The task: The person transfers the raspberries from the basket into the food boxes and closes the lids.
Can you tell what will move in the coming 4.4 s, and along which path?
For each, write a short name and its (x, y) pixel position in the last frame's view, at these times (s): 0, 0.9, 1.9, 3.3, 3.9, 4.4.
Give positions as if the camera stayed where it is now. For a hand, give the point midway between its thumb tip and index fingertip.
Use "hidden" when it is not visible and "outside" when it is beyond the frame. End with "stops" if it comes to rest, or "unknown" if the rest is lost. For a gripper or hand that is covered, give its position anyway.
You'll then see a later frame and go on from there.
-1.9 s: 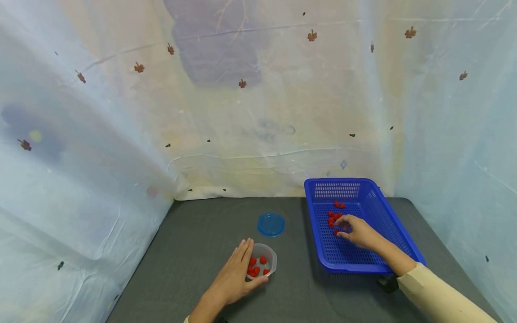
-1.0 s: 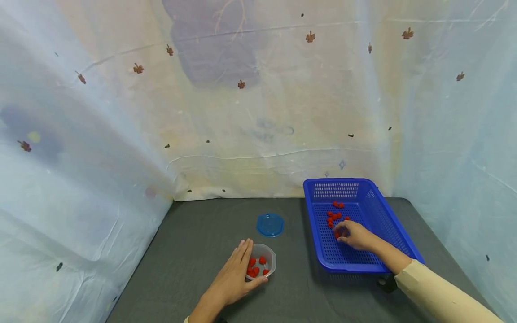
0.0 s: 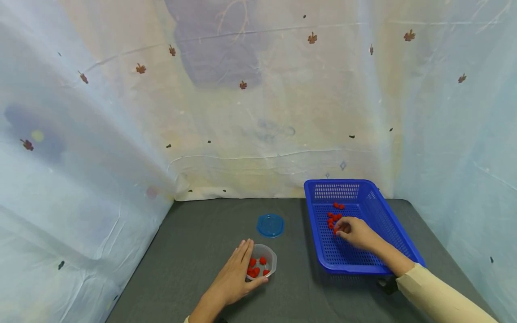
red raspberry: (334, 232) (329, 223) (303, 231) (267, 254) (267, 267) (267, 267)
right hand: (334, 234) (328, 225) (300, 234) (264, 259) (270, 252) (286, 236)

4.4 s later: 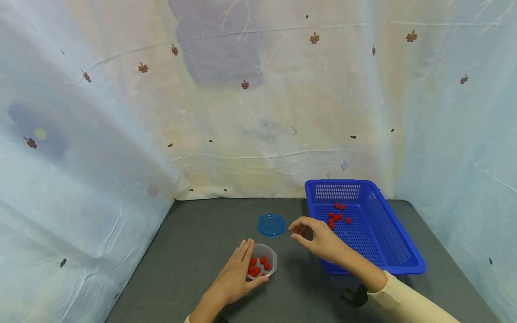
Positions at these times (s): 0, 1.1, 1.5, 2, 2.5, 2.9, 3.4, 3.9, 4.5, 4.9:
red raspberry: (348, 221) (348, 221) (348, 221) (348, 221) (348, 221) (348, 221) (348, 221) (348, 221) (345, 215) (337, 208)
right hand: (287, 235) (325, 201) (333, 199) (339, 203) (344, 209) (347, 215) (348, 220) (347, 223) (343, 217) (334, 210)

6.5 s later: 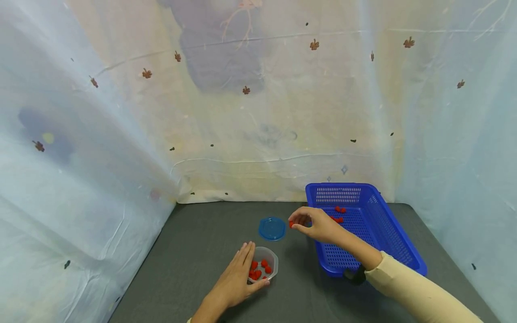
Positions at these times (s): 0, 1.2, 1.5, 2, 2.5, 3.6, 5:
red raspberry: (292, 224) (266, 251) (263, 275) stops
right hand: (288, 227) (263, 254) (264, 251) (278, 235) (298, 220) (327, 213) (329, 231)

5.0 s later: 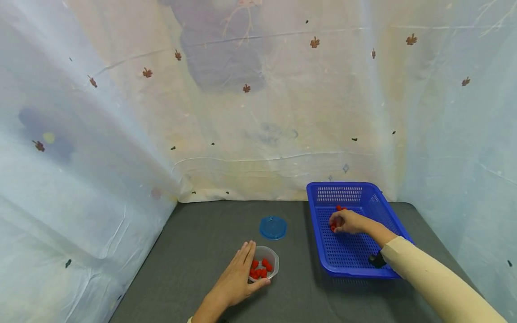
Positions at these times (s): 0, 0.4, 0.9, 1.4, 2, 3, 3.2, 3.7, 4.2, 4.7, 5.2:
red raspberry: (334, 230) (334, 230) (333, 228) (332, 222) (326, 214) (300, 224) (291, 230) (276, 244) (265, 252) (260, 265) (260, 265)
right hand: (330, 230) (332, 232) (332, 231) (328, 222) (323, 216) (297, 228) (289, 234) (272, 249) (261, 257) (263, 254) (274, 241)

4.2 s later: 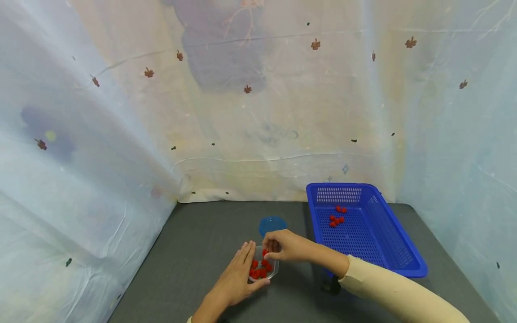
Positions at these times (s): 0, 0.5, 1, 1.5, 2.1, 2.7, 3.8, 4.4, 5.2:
red raspberry: (265, 252) (260, 265) stops
right hand: (261, 257) (263, 254) (275, 241) (285, 234) (299, 222) (315, 215) (340, 217) (342, 220) (342, 224)

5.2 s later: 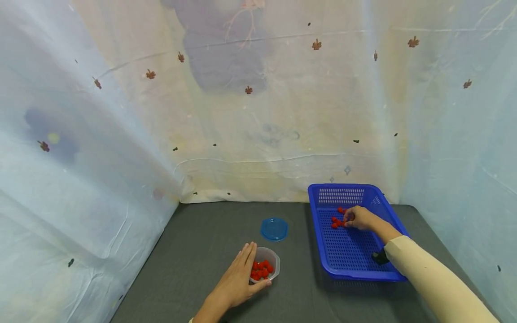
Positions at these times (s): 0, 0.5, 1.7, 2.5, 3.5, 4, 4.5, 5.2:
red raspberry: (344, 223) (345, 219) (325, 212) (296, 226) (269, 252) (264, 270) stops
right hand: (344, 225) (344, 221) (323, 214) (294, 228) (267, 255) (263, 258) (271, 248) (293, 226)

